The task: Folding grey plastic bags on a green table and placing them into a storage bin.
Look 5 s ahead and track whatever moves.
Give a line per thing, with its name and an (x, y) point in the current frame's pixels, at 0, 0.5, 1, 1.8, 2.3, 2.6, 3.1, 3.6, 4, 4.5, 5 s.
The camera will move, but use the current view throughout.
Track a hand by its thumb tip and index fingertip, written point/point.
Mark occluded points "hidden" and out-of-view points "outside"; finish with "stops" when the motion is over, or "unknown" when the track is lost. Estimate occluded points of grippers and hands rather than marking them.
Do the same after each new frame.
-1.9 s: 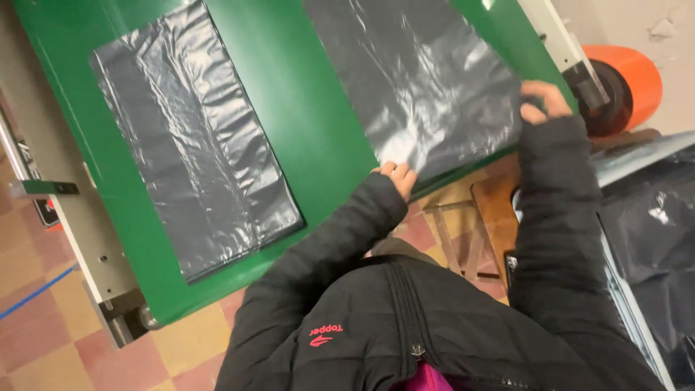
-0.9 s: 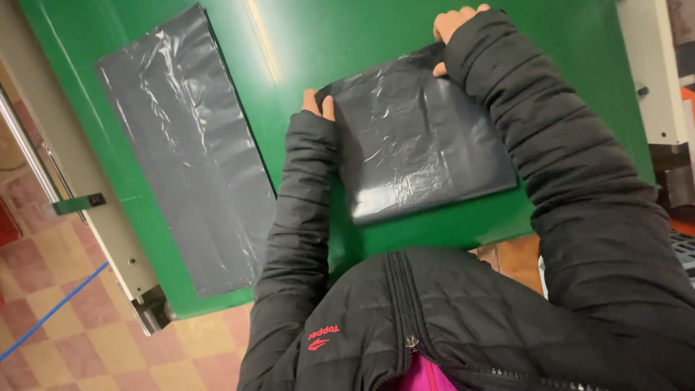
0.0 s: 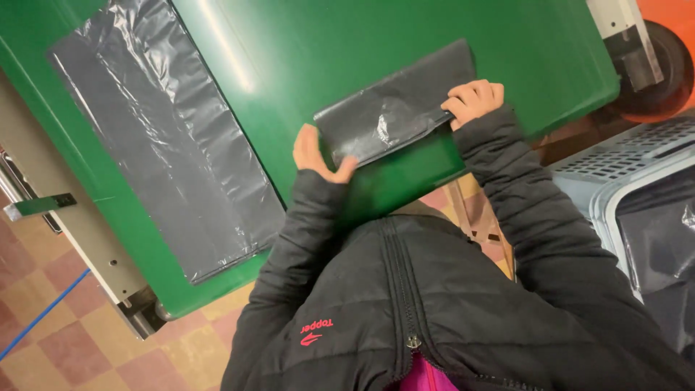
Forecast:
grey plastic bag: (393, 106) (418, 119) (425, 105) (433, 95) stops
grey plastic bag: (165, 136) (165, 136) (165, 136) (189, 143) (238, 146) (247, 106) (245, 108) (245, 147) (238, 150) (288, 142) (314, 135)
left hand: (346, 152)/(319, 130) (406, 156)/(404, 151) (393, 91)/(377, 97) (257, 244)/(247, 232) (168, 220)/(165, 212) (127, 110)/(118, 109) (145, 107)/(127, 105) (135, 179)/(166, 157) (196, 214)/(186, 205) (226, 162)/(244, 166) (264, 149)/(253, 143)
right hand: (454, 118)/(446, 109) (415, 171)/(399, 165) (441, 128)/(446, 123) (277, 237)/(253, 227) (298, 152)/(295, 142) (206, 43)/(208, 32) (197, 51)/(189, 27) (243, 150)/(231, 150) (241, 172)/(220, 162) (294, 187)/(289, 173) (319, 146)/(330, 130)

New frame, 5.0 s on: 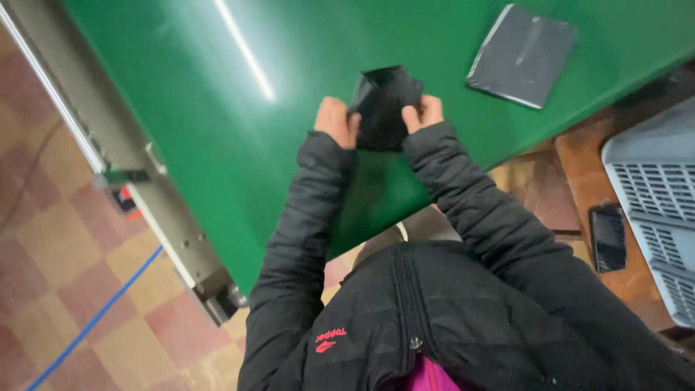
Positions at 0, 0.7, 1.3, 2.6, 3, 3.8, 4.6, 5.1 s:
grey plastic bag: (522, 56) (530, 59) (574, 65) outside hidden hidden hidden hidden
grey plastic bag: (383, 109) (529, 51) (513, 58) outside hidden hidden hidden hidden
grey plastic bag: hidden hidden hidden hidden (281, 14) (281, 169) (299, 193) (317, 114)
left hand: (358, 109)/(346, 102) (514, 29)/(496, 27) (570, 54)/(586, 34) (620, 193)/(639, 175) (529, 183)/(506, 183) (367, 202)/(332, 168) (319, 272)/(315, 267) (241, 111)/(233, 111)
right hand: (409, 105)/(417, 91) (572, 44)/(608, 20) (639, 44)/outside outside outside (392, 134)/(379, 123) (440, 179)/(424, 150) (359, 23)/(357, 50)

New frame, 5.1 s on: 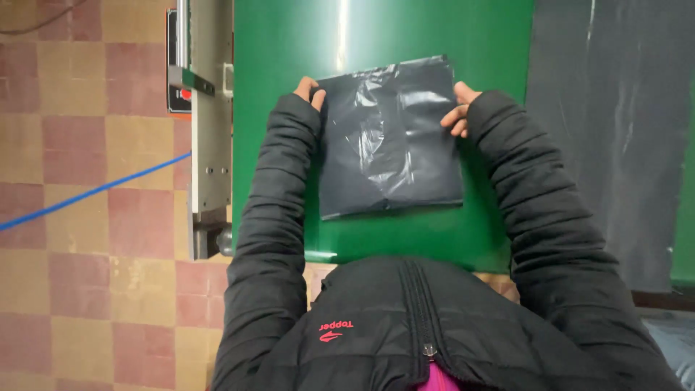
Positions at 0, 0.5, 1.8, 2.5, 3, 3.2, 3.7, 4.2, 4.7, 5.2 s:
grey plastic bag: (388, 139) (392, 128) (382, 128) (378, 177) (394, 183) (411, 202) (419, 191) (384, 183) stops
grey plastic bag: (614, 136) (614, 136) (614, 136) (614, 136) (614, 136) (614, 136) (614, 136) (567, 172) (557, 159) (526, 143)
left hand: (323, 91)/(315, 87) (337, 103)/(326, 85) (376, 117)/(380, 110) (297, 150)/(327, 148) (341, 223)/(344, 213) (380, 237)/(375, 229) (397, 186)/(388, 174) (522, 274)/(544, 257) (556, 167)/(553, 149) (515, 68)/(493, 57)
right hand: (466, 82)/(447, 100) (419, 93)/(432, 62) (422, 84)/(431, 55) (430, 198)/(425, 195) (396, 210)/(398, 204) (382, 244)/(377, 237) (435, 215)/(420, 212) (515, 275)/(512, 260) (680, 220)/outside (627, 87)/(656, 57)

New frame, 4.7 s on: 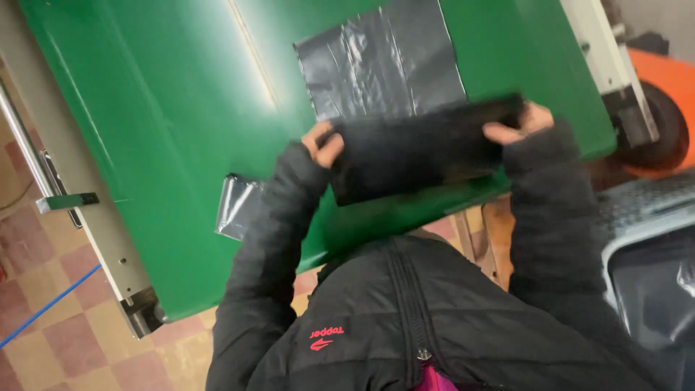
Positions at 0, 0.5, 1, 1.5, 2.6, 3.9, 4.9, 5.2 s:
grey plastic bag: (239, 206) (239, 206) (239, 206) (239, 206) (239, 206) (306, 229) outside outside
grey plastic bag: (400, 114) (395, 100) (387, 116) (386, 128) (446, 122) (317, 205) outside outside
left hand: (340, 140)/(340, 123) (315, 58)/(300, 56) (292, 100)/(332, 98) (344, 168)/(319, 140) (415, 110)/(399, 106) (299, 224)/(294, 217) (562, 345)/(572, 340) (535, 331)/(544, 324)
right hand: (486, 128)/(496, 92) (409, 25)/outside (427, 61)/(424, 57) (439, 142)/(431, 135) (457, 138)/(465, 144) (307, 242)/(298, 205) outside outside

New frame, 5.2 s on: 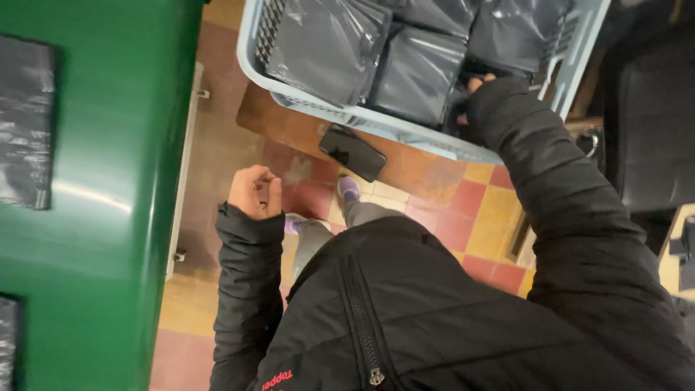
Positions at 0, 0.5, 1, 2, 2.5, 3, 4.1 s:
grey plastic bag: (8, 342) (8, 342) (54, 340) (31, 324) (62, 276) (33, 286) (71, 291)
left hand: (275, 178)/(264, 169) (199, 254)/(175, 252) (136, 330)/(95, 345) outside outside outside (102, 317)/(105, 312)
right hand: (465, 115)/(470, 103) (314, 169)/(300, 159) (135, 302)/(114, 298) (71, 280)/(61, 277) outside outside (115, 306)/(105, 309)

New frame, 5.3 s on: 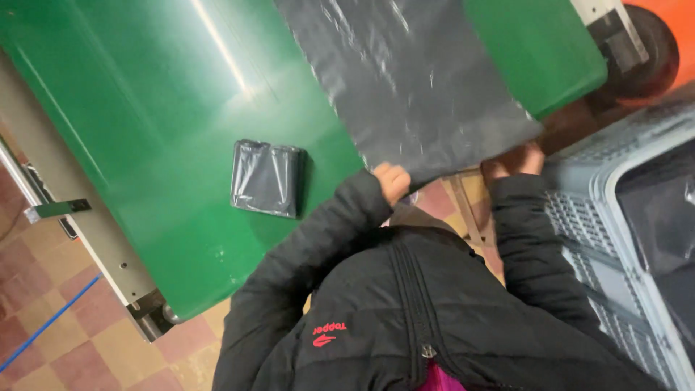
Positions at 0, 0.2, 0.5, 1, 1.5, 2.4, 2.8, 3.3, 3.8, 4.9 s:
grey plastic bag: (267, 179) (267, 179) (267, 179) (267, 179) (267, 179) (267, 179) (267, 179) (267, 179) (277, 180) outside
grey plastic bag: (407, 76) (385, 86) (373, 60) (375, 73) (377, 93) (405, 87) (428, 83) (457, 62) (308, 150) outside
left hand: (398, 190)/(398, 183) (383, 181)/(388, 171) (293, 37)/(284, 33) (282, 26)/(269, 31) (268, 74)/(309, 73) (398, 128)/(390, 125) (391, 72)/(381, 74) (412, 78)/(397, 71) (250, 169)/(235, 170) (622, 349)/(670, 347)
right hand: (509, 151)/(505, 145) (522, 124)/(519, 116) outside outside (407, 6)/(402, 0) (400, 140)/(382, 127) (454, 92)/(446, 89) (449, 81)/(453, 72) (291, 171)/(293, 143) outside

